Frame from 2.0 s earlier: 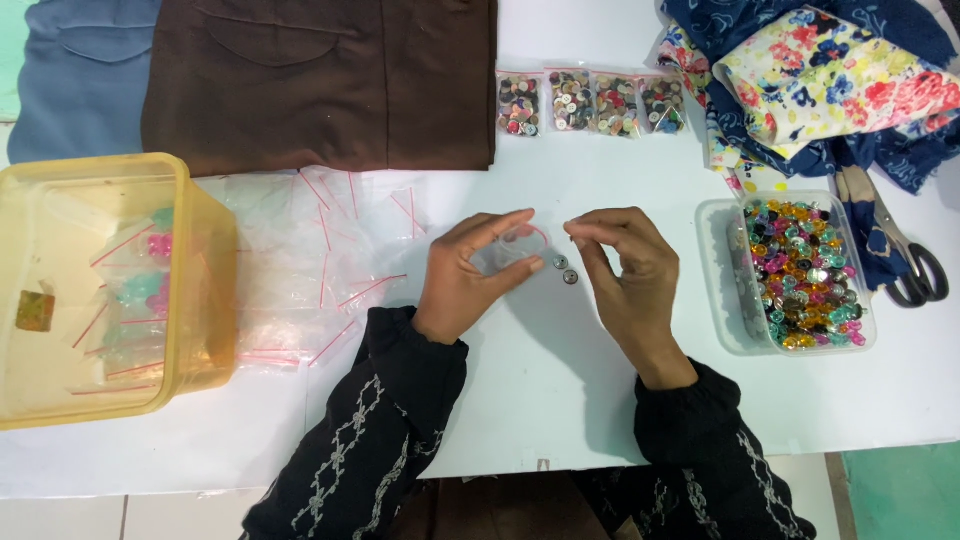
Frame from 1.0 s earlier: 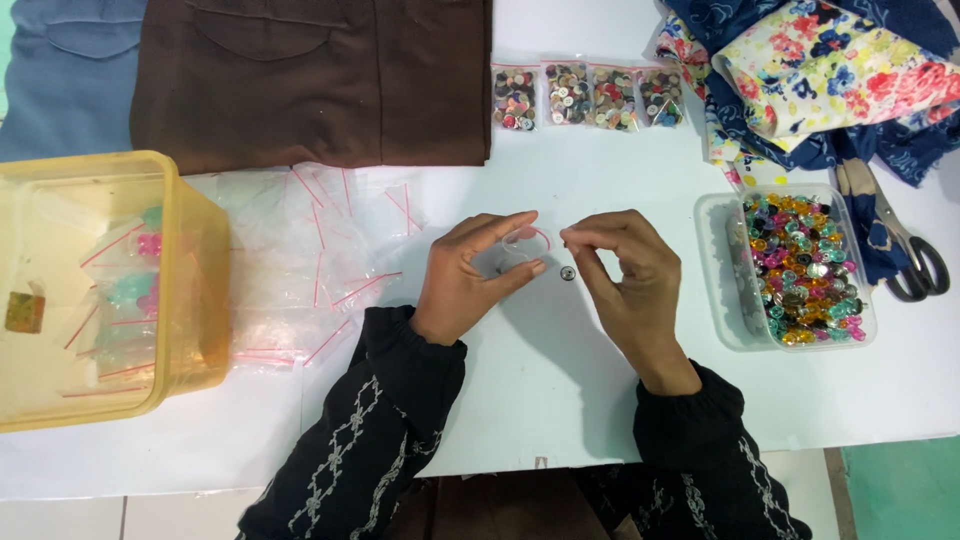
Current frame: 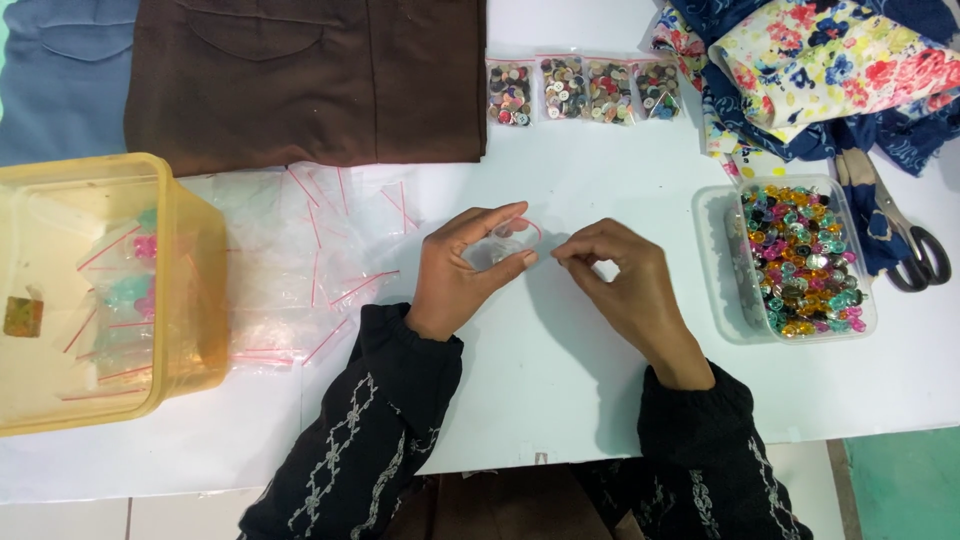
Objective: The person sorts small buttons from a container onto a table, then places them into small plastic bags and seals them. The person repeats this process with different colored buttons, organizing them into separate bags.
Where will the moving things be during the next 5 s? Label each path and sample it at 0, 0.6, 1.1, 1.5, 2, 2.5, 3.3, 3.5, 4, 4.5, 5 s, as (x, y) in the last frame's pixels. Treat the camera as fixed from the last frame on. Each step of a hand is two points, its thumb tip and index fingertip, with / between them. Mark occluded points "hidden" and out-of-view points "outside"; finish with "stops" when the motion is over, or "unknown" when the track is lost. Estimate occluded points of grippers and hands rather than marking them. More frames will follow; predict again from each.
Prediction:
small clear zip bag with red seal: (507, 243) (510, 253) (526, 222) (527, 207) (524, 241) (521, 246) (522, 245) (543, 229) (509, 225) (515, 217) (527, 223)
left hand: (532, 256)/(523, 206) (517, 243)/(519, 203) (524, 246)/(519, 203) (528, 253)/(516, 206) (511, 230)/(507, 209) (519, 240)/(516, 230) (523, 239)/(521, 228) (489, 220)/(512, 248) (491, 213)/(503, 214) (481, 210)/(486, 198) (499, 226)/(492, 203)
right hand: (563, 264)/(556, 253) (538, 238)/(530, 212) (536, 237)/(538, 234) (530, 242)/(537, 227) (514, 252)/(515, 248) (531, 241)/(529, 234) (535, 237)/(534, 233) (566, 214)/(563, 213) (534, 245)/(534, 222) (536, 240)/(544, 205) (555, 224)/(563, 194)

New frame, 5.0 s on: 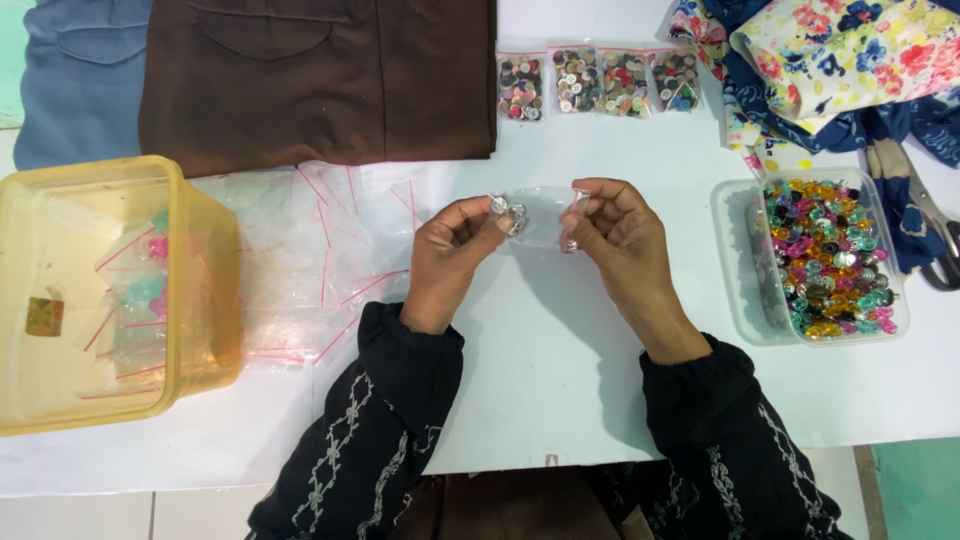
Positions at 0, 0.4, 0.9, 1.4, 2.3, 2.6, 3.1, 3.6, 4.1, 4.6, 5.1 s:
small clear zip bag with red seal: (537, 219) (537, 220) (543, 215) (539, 243) (537, 251) (544, 218) (513, 193) (529, 202) (534, 203) (542, 210) (535, 215)
left hand: (509, 223)/(502, 199) (522, 242)/(508, 201) (527, 240)/(527, 209) (532, 234)/(529, 226) (536, 243)/(533, 239) (496, 213)/(492, 185) (511, 220)/(529, 196) (546, 251)/(541, 225) (535, 245)/(535, 238) (535, 240)/(536, 248) (531, 243)/(527, 247)
right hand: (566, 220)/(574, 189) (570, 217)/(578, 189) (567, 219)/(575, 193) (543, 233)/(545, 227) (542, 241)/(543, 239) (559, 220)/(558, 220) (573, 213)/(561, 202) (554, 224)/(559, 226) (541, 236)/(548, 238) stops

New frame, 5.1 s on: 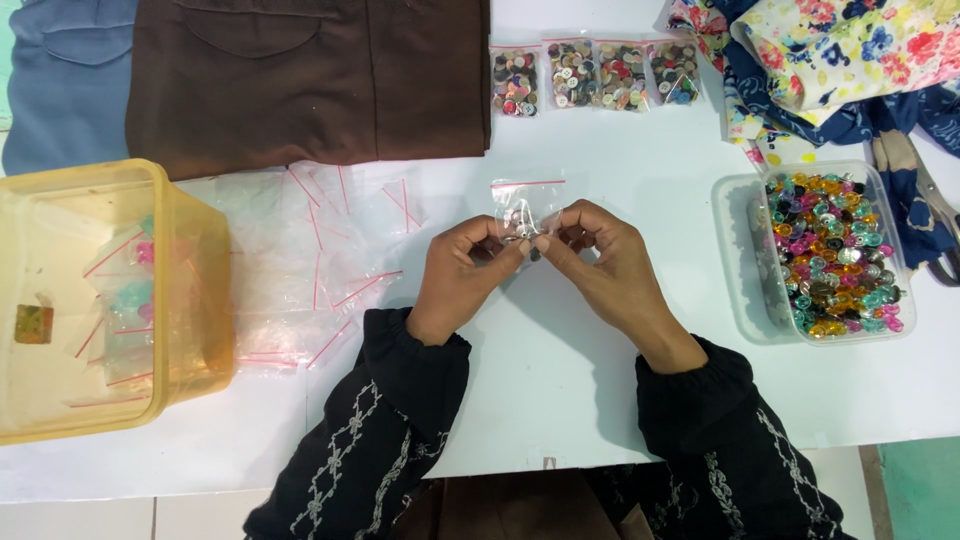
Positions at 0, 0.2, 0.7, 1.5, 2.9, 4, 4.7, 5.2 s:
small clear zip bag with red seal: (526, 214) (527, 216) (529, 220) (527, 236) (524, 209) (518, 247) (98, 323) (148, 281)
left hand: (523, 243)/(519, 247) (526, 246)/(520, 251) (526, 239)/(523, 245) (507, 219)/(529, 239) (542, 258)/(533, 208) (492, 286)/(500, 256) outside/(8, 313) (99, 351)/(102, 319)
right hand: (534, 242)/(542, 239) (533, 244)/(540, 241) (528, 243)/(537, 239) (543, 232)/(539, 243) (530, 237)/(542, 236) (515, 252)/(514, 248) (111, 359)/(54, 369) (174, 347)/(94, 354)

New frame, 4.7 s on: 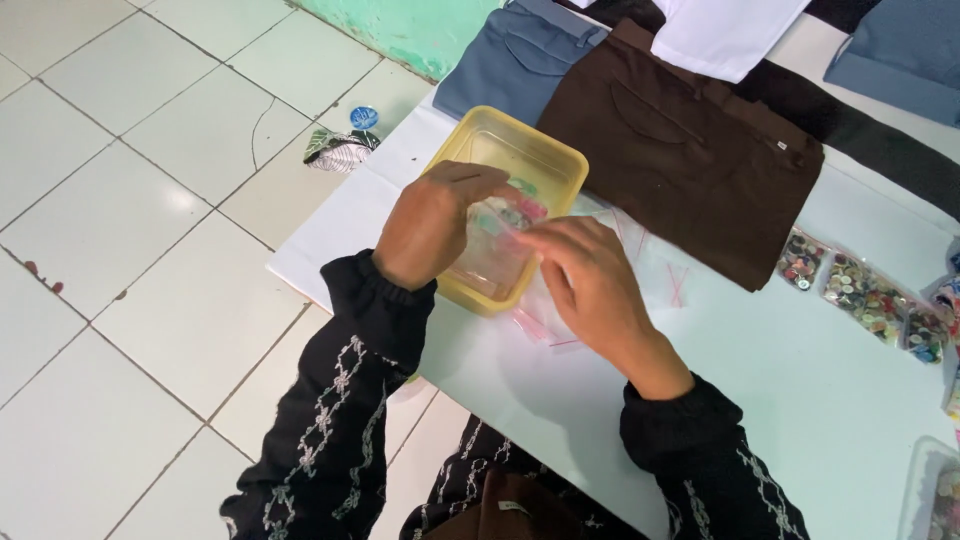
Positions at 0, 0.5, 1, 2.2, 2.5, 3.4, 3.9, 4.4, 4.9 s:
small clear zip bag with red seal: (502, 222) (538, 218) stops
bunch of amber buttons: hidden hidden hidden hidden hidden hidden (913, 484) (773, 412) (769, 408)
pink button: hidden hidden hidden hidden hidden hidden outside (797, 410) (800, 412)
left hand: (483, 192)/(528, 192) (509, 241)/(528, 225) (689, 293)/(692, 274) outside outside outside (938, 494)/(948, 494) (777, 410)/(804, 400) (770, 409)/(805, 388)
right hand: (547, 255)/(521, 239) (546, 271)/(520, 243) (726, 419)/(740, 379) outside outside outside outside (813, 433)/(812, 411) (805, 420)/(804, 405)

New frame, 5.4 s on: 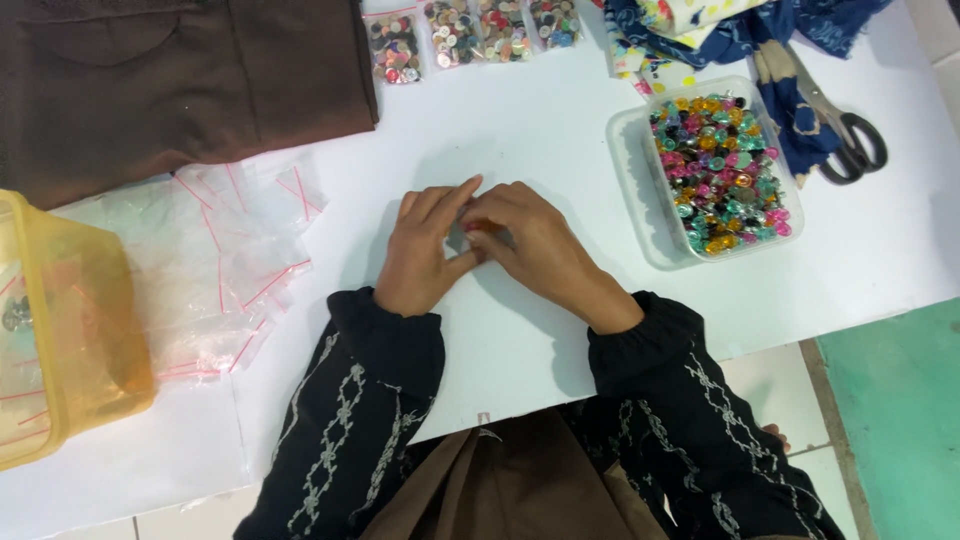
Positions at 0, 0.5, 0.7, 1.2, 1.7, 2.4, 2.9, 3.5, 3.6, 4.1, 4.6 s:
bunch of amber buttons: (468, 229) (468, 229) (468, 229) (468, 229) (468, 229) (468, 229) (436, 218) (432, 215) (431, 215) (421, 219) (417, 222)
pink button: (470, 228) (678, 192) (804, 229) hidden hidden hidden hidden hidden hidden hidden hidden
left hand: (487, 246)/(480, 177) (631, 229)/(650, 195) (727, 240)/(742, 236) (708, 232)/(703, 230) (628, 228)/(633, 218) (481, 258)/(470, 203) (442, 228)/(438, 198) (440, 237)/(428, 184) (441, 236)/(425, 180) (430, 236)/(421, 197) (423, 231)/(409, 213)
right hand: (470, 235)/(464, 224) (673, 204)/(668, 185) (756, 217)/(757, 196) (736, 245)/(740, 240) (751, 235)/(745, 218) (500, 239)/(487, 213) (449, 221)/(442, 213) (462, 206)/(449, 185) (449, 209)/(434, 194) (454, 208)/(446, 199) (430, 226)/(423, 217)

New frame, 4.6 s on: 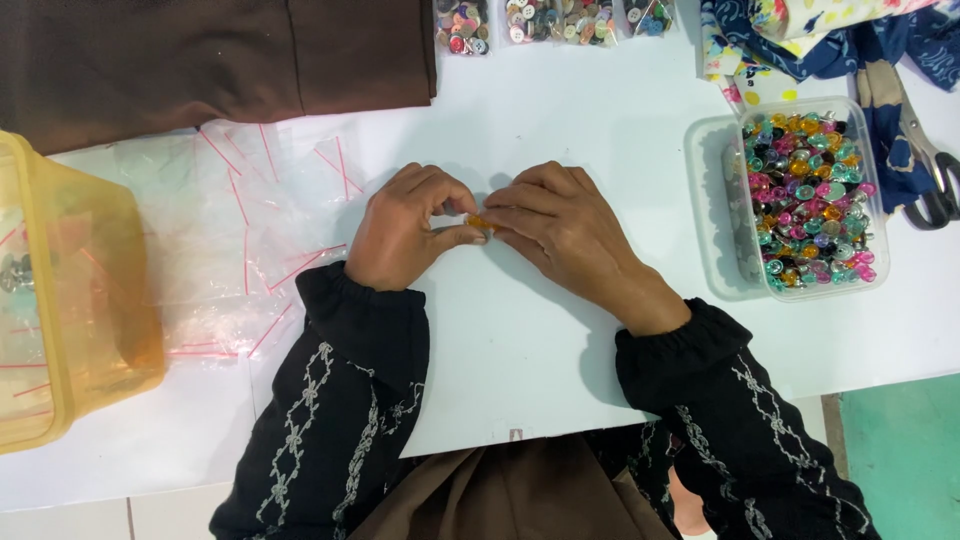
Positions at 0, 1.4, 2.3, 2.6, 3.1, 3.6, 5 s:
bunch of amber buttons: (478, 222) (531, 207) (514, 212) (514, 213) (515, 215) (503, 216) (522, 211)
left hand: (482, 231)/(472, 211) (537, 227)/(530, 186) (513, 223)/(516, 200) (514, 222)/(516, 202) (509, 226)/(516, 191) (503, 227)/(515, 190) (513, 221)/(523, 185)
right hand: (495, 228)/(488, 218) (552, 213)/(543, 185) (559, 216)/(548, 187) (555, 227)/(547, 199) (532, 226)/(526, 202) (515, 227)/(508, 214) (573, 196)/(563, 175)

